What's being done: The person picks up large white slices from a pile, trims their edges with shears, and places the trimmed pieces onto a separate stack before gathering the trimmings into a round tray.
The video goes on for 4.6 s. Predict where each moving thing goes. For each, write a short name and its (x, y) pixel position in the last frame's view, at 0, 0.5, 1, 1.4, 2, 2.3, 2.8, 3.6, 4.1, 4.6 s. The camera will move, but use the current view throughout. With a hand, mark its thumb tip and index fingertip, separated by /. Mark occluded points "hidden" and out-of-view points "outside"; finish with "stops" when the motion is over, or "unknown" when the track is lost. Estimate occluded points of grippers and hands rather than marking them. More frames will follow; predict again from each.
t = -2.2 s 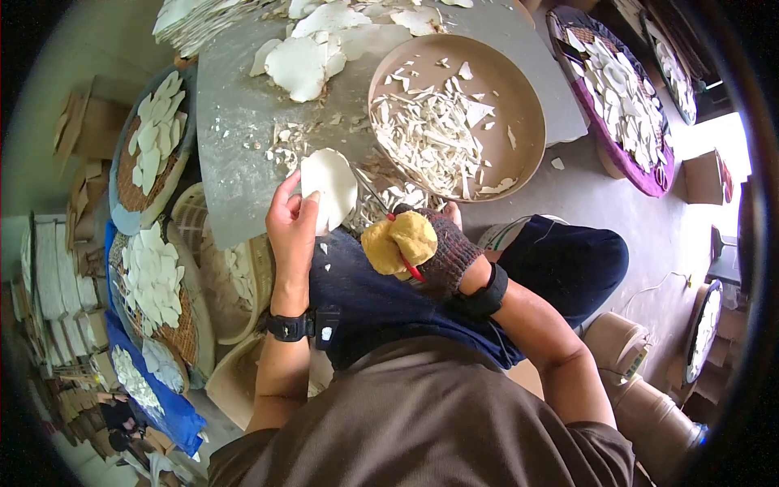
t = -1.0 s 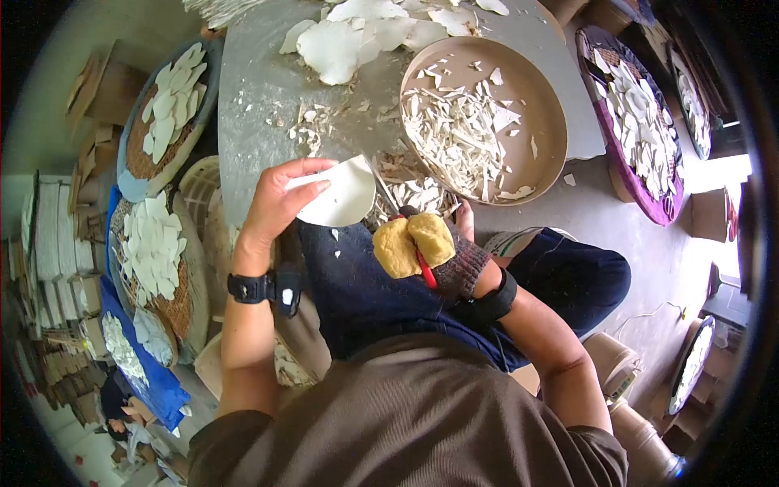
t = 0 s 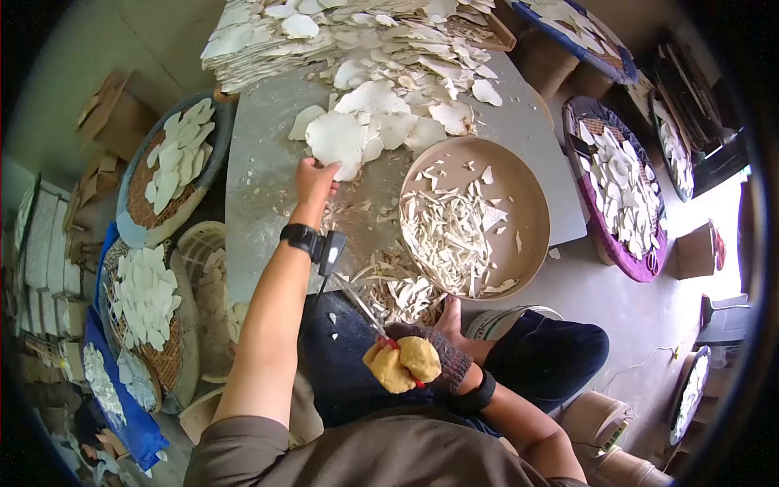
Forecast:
red shears with yellow padded handles: (386, 340) (415, 323) (422, 325) (447, 308) (443, 309) (418, 328) (417, 329) (410, 333) (406, 328) (417, 308)
large white slice: (336, 142) (343, 213) (358, 292) (377, 329) (377, 288) (381, 299) (375, 302) (336, 277) (338, 269) (326, 238)
left hand: (337, 165)/(326, 164) (310, 238)/(307, 224) (308, 282)/(321, 283) (336, 297)/(345, 288) (352, 314)/(344, 287) (350, 318)/(342, 292) (343, 317)/(341, 289) (299, 282)/(308, 288) (304, 276)/(313, 283) (298, 263)/(296, 251)
right hand: (430, 319)/(385, 332) (464, 299)/(408, 318) (457, 296)/(412, 310) (453, 328)/(433, 316) (466, 298)/(428, 307) (461, 293)/(416, 300) (457, 293)/(414, 299) (457, 296)/(414, 299) (454, 295)/(407, 307) (462, 296)/(413, 307)

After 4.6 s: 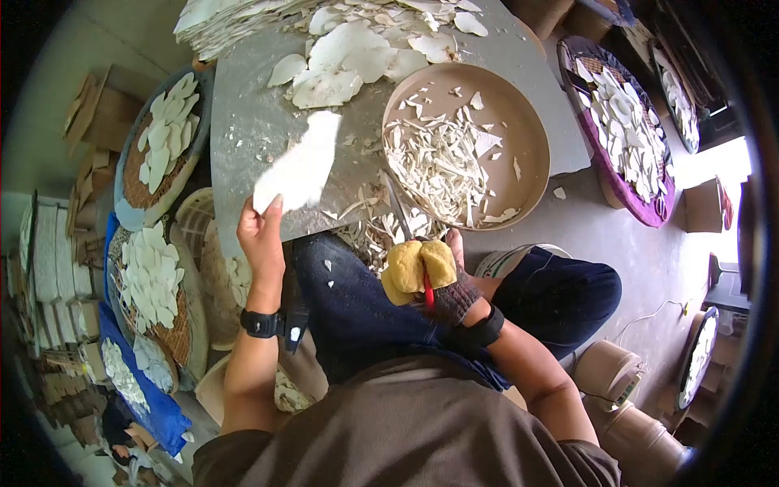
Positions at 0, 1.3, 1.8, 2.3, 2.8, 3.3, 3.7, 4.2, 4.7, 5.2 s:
red shears with yellow padded handles: (411, 242) (402, 258) (403, 260) (403, 261) (404, 250) (403, 251) (408, 250) (408, 242) stops
large white slice: (299, 168) (327, 211) (328, 193) (341, 194) (345, 194) (343, 188) (352, 199) (355, 205) (353, 213) (351, 224)
left hand: (276, 200)/(274, 189) (329, 235)/(334, 223) (335, 214)/(336, 203) (344, 213)/(347, 202) (359, 216)/(359, 204) (355, 214)/(356, 201) (363, 226)/(362, 211) (367, 229)/(361, 211) (363, 236)/(359, 216) (352, 246)/(353, 222)
right hand: (460, 227)/(407, 241) (453, 231)/(391, 251) (450, 233)/(392, 253) (455, 232)/(400, 241) (458, 228)/(400, 242) (456, 229)/(399, 242) (456, 228)/(396, 241) (456, 228)/(396, 243) (460, 225)/(403, 236) (460, 229)/(403, 238)

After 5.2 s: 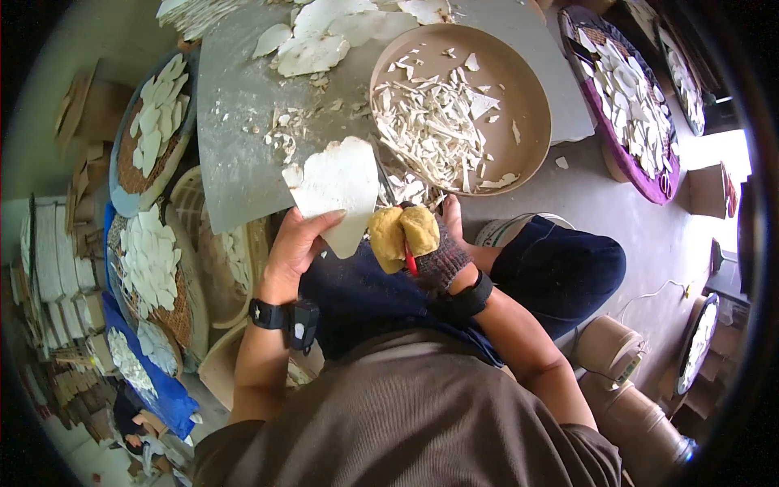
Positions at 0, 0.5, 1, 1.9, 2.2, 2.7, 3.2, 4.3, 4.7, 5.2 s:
red shears with yellow padded handles: (397, 208) (404, 206) (401, 211) (391, 205) (390, 206) (384, 205) (378, 185) (409, 227) (387, 330) (381, 328)
large white slice: (337, 191) (334, 172) (333, 167) (329, 164) (321, 164) (316, 169) (320, 168) (309, 184) hidden hidden
left hand: (339, 213)/(340, 189) (315, 200)/(299, 173) (315, 187)/(287, 163) (314, 178)/(287, 159) (307, 180)/(279, 156) (313, 177)/(270, 158) (319, 173)/(280, 145) (292, 189)/(297, 166) (568, 66)/(582, 40) (359, 160)/(349, 158)
right hand: (456, 194)/(396, 205) (454, 191)/(401, 203) (453, 191)/(399, 206) (456, 191)/(393, 200) (458, 190)/(391, 205) (452, 190)/(388, 202) (456, 184)/(392, 186) (448, 207)/(404, 227) (393, 334)/(376, 315) (392, 328)/(380, 316)

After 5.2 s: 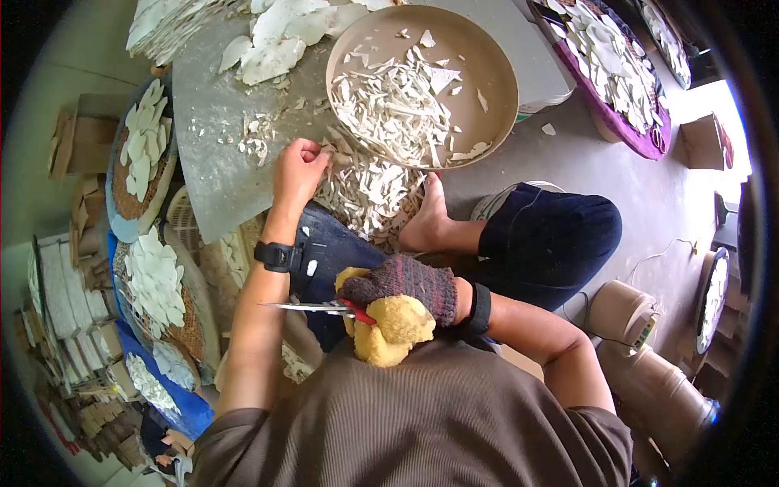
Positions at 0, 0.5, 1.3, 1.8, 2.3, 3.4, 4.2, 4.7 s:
red shears with yellow padded handles: (355, 312) (373, 226) (367, 222) (359, 210) (359, 214) (350, 227) (345, 232) (347, 223)
small white slice fragment: (337, 155) (287, 152) (313, 176) (320, 178) (317, 172) hidden hidden hidden
left hand: (326, 152)/(316, 151) (280, 161)/(273, 157) (310, 181)/(304, 177) (314, 182)/(312, 168) (311, 174)/(306, 165) (192, 202)/(187, 194) (263, 64)/(261, 53) (239, 89)/(240, 80)
right hand: (366, 310)/(354, 299) (414, 184)/(365, 217) (418, 169)/(357, 207) (403, 175)/(356, 197) (416, 172)/(356, 208) (360, 232)/(351, 238) (362, 250)/(347, 237) (369, 235)/(345, 234)

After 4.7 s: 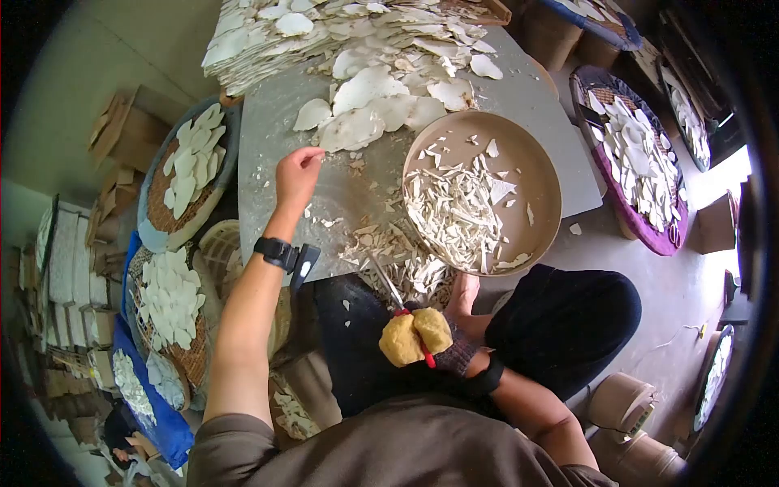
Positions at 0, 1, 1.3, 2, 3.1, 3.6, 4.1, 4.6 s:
red shears with yellow padded handles: (404, 313) (407, 305) (407, 305) (387, 298) (395, 300) (388, 292) (387, 294) (366, 339)
white slice with brown spots: (351, 130) (327, 212) (355, 275) (361, 239) (316, 200) (343, 232) (303, 256) hidden
left hand: (320, 159)/(321, 149) (307, 230)/(313, 213) (347, 280)/(342, 250) (346, 259)/(328, 230) (307, 216)/(305, 210) (345, 252)/(321, 229) (305, 282)/(288, 265) (264, 343)/(257, 331)
right hand: (422, 327)/(400, 322) (415, 318)/(397, 317) (416, 315)/(398, 314) (426, 285)/(384, 300) (405, 318)/(396, 313) (384, 317)/(380, 301) (387, 314)/(382, 311) (378, 359)/(368, 352)

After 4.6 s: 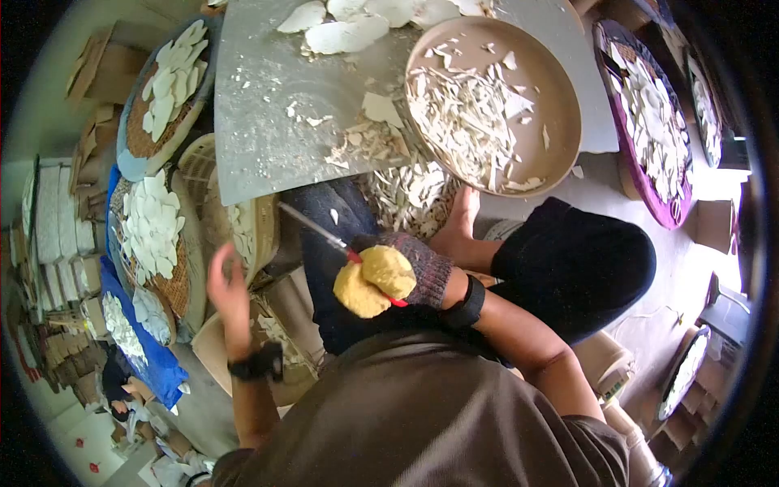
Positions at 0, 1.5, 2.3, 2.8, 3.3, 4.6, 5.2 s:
red shears with yellow padded handles: (354, 257) (415, 199) (411, 199) (414, 203) (414, 203) (408, 203) (409, 211)
angular white slice fragment: (381, 110) (374, 142) (378, 167) (375, 158) (376, 160) hidden hidden
oblong white slice: (347, 34) (347, 34) (347, 34) (347, 34) (347, 34) (335, 96) (359, 133)
left hand: (239, 264)/(231, 249) (372, 140)/(369, 120) (376, 159)/(375, 137) (374, 153)/(377, 136) (375, 157)/(378, 142) (330, 91)/(329, 77) (360, 136)/(353, 106)
right hand: (368, 282)/(356, 272) (428, 211)/(397, 209) (415, 215)/(400, 213) (423, 216)/(404, 215) (433, 210)/(412, 209) (412, 230)/(394, 223) (431, 219)/(401, 218)

